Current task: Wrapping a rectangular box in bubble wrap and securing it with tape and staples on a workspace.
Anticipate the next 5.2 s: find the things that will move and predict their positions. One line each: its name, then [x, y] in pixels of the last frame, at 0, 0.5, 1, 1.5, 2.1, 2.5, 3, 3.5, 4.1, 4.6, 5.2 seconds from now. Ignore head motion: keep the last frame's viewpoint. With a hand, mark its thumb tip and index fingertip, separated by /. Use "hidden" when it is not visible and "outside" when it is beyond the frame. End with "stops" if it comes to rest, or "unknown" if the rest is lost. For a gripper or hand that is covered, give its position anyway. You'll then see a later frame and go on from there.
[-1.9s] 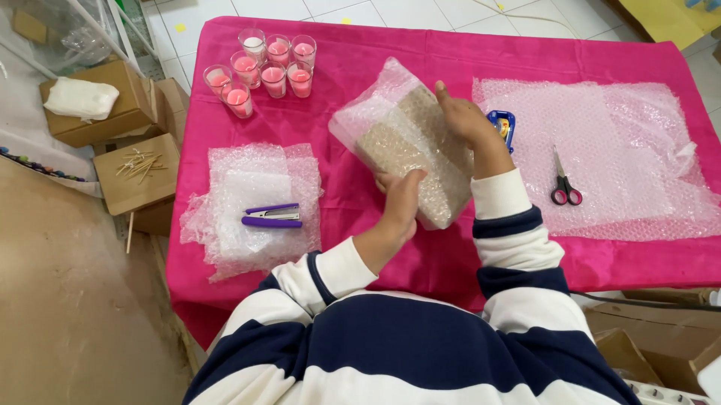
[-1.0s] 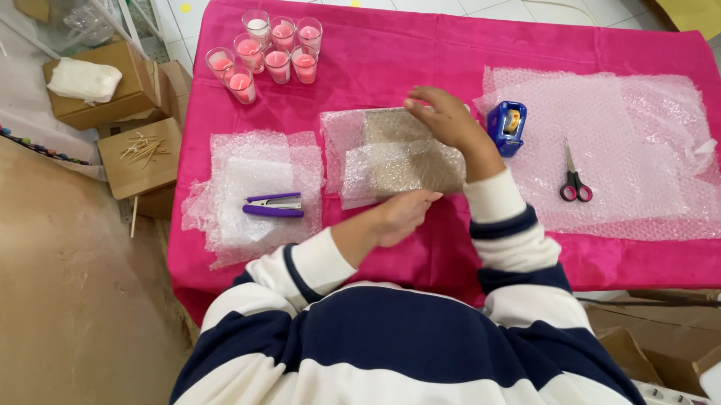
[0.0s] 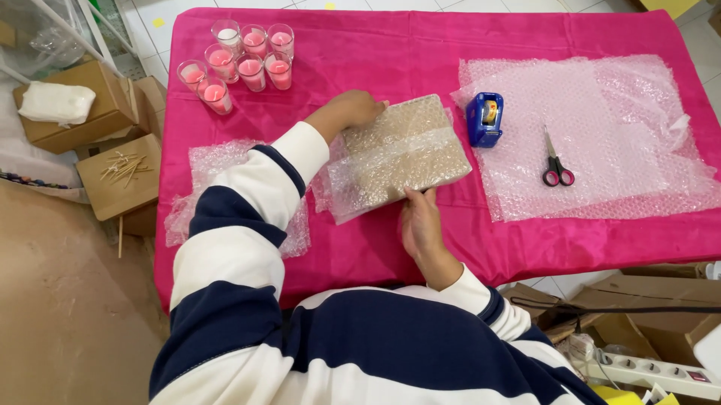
bubble-wrapped cardboard box: [403, 152] [388, 126] stops
left hand: [385, 105]/[370, 110] [357, 121]/[345, 137] [365, 170]/[338, 136] [357, 178]/[338, 154] [352, 176]/[337, 166] [355, 176]/[341, 155] [354, 177]/[335, 154] [355, 177]/[334, 167] [362, 186]/[344, 176] [358, 195]/[348, 185] [362, 197]/[355, 188]
right hand: [404, 186]/[426, 167] [418, 107]/[430, 103] [583, 402]/[513, 370] outside [424, 186]/[414, 184] [416, 161]/[432, 151] [396, 171]/[420, 139] [395, 175]/[403, 153] [392, 176]/[401, 157] [382, 177]/[400, 157] [375, 195]/[366, 188]

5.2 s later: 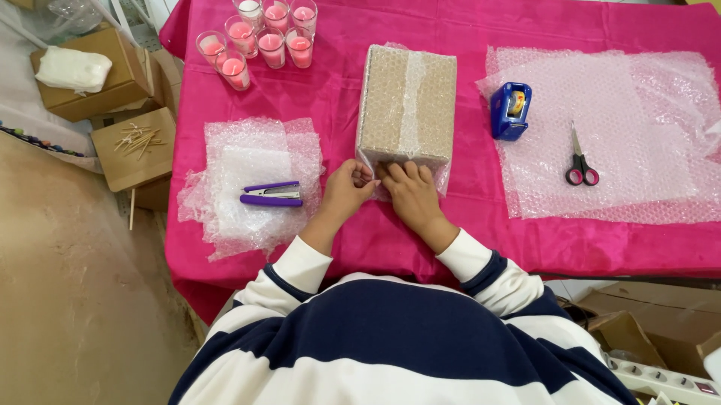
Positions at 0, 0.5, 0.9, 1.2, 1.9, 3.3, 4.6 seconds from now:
left hand: [376, 184]/[369, 174] [369, 181]/[353, 169] [364, 179]/[357, 175] [367, 178]/[360, 175] [376, 177]/[372, 173] [373, 177]/[380, 172] [373, 155]/[386, 143]
right hand: [390, 183]/[381, 175] [381, 190]/[376, 181] [378, 190]/[371, 177] [380, 192]/[373, 183] [387, 202]/[382, 179] [390, 167]/[394, 171] [401, 175]/[401, 167]

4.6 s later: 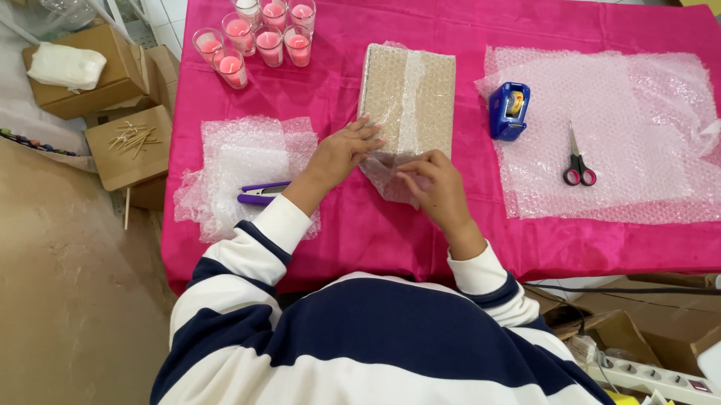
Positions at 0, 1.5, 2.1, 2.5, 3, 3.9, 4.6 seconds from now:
strip of clear tape: hidden [512, 125] [513, 130] [510, 135] [410, 161] [385, 158] [373, 154]
right hand: [399, 175]/[399, 168] [519, 123]/[516, 125] [516, 130]/[511, 132] [507, 133]/[502, 136] [411, 160]/[406, 156] [390, 167]/[391, 157] [378, 164]/[375, 151]

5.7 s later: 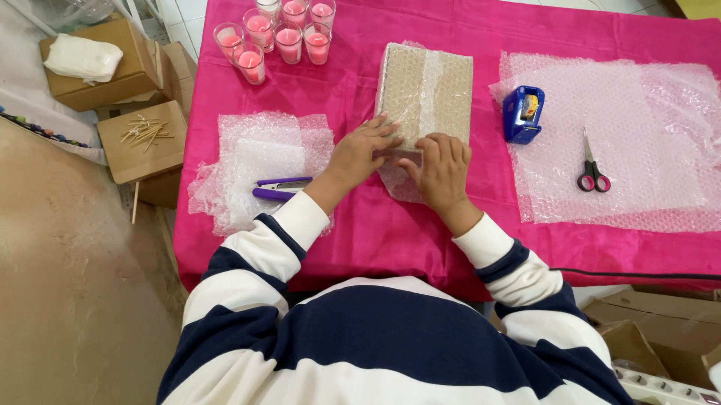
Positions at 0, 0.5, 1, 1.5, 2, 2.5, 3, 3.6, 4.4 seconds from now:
left hand: [390, 159]/[400, 143] [396, 159]/[398, 143] [422, 160]/[428, 128] [419, 164]/[428, 128] [435, 190]/[448, 163] [442, 185]/[447, 164] [447, 188]/[453, 170] [451, 191]/[450, 167] [443, 190]/[446, 170]
right hand: [396, 161]/[419, 146] [430, 155]/[456, 132] [425, 173]/[454, 134] [451, 166]/[472, 150] [451, 169]/[468, 156] [451, 171]/[463, 166] [447, 176]/[463, 170] [449, 176]/[458, 166] [464, 166]/[459, 171]

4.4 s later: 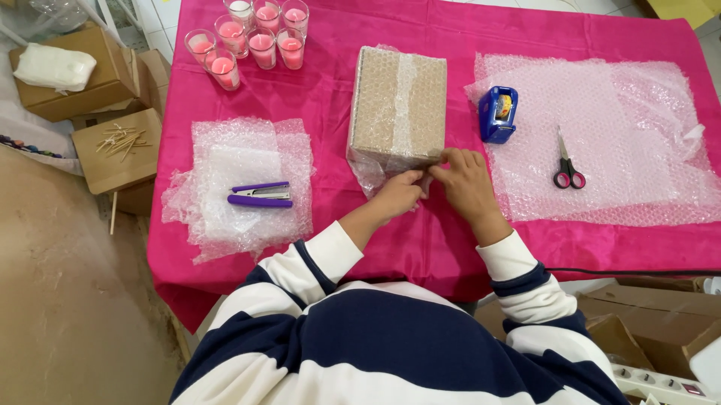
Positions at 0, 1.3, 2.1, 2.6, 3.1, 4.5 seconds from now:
left hand: [421, 192]/[424, 173] [423, 169]/[435, 146] [409, 159]/[432, 138] [410, 158]/[432, 139] [415, 153]/[434, 137] [411, 159]/[434, 138]
right hand: [440, 169]/[436, 174] [436, 170]/[433, 173] [437, 174]/[431, 172] [438, 173]/[428, 171] [428, 167]/[431, 156] [463, 134]/[476, 127]

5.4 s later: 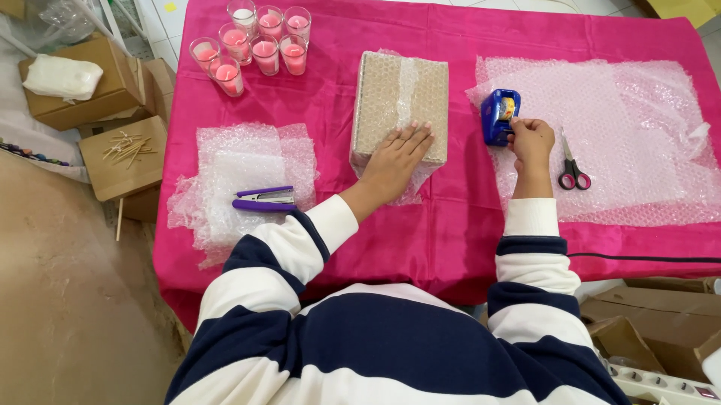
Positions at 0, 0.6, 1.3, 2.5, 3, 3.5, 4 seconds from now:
strip of clear tape: [509, 121] [508, 136] [508, 139] [434, 170] [438, 169] [437, 168] hidden
left hand: [412, 159]/[434, 136] [414, 160]/[434, 139] [411, 170]/[427, 126] [409, 172]/[421, 125] [414, 174]/[422, 126] [433, 175]/[426, 122] [358, 197]/[374, 179]
right hand: [515, 120]/[516, 124] [510, 133]/[510, 136] [501, 138]/[501, 140] [422, 170]/[447, 168] [425, 170]/[452, 166] [430, 171]/[451, 163] [425, 188]/[424, 186]

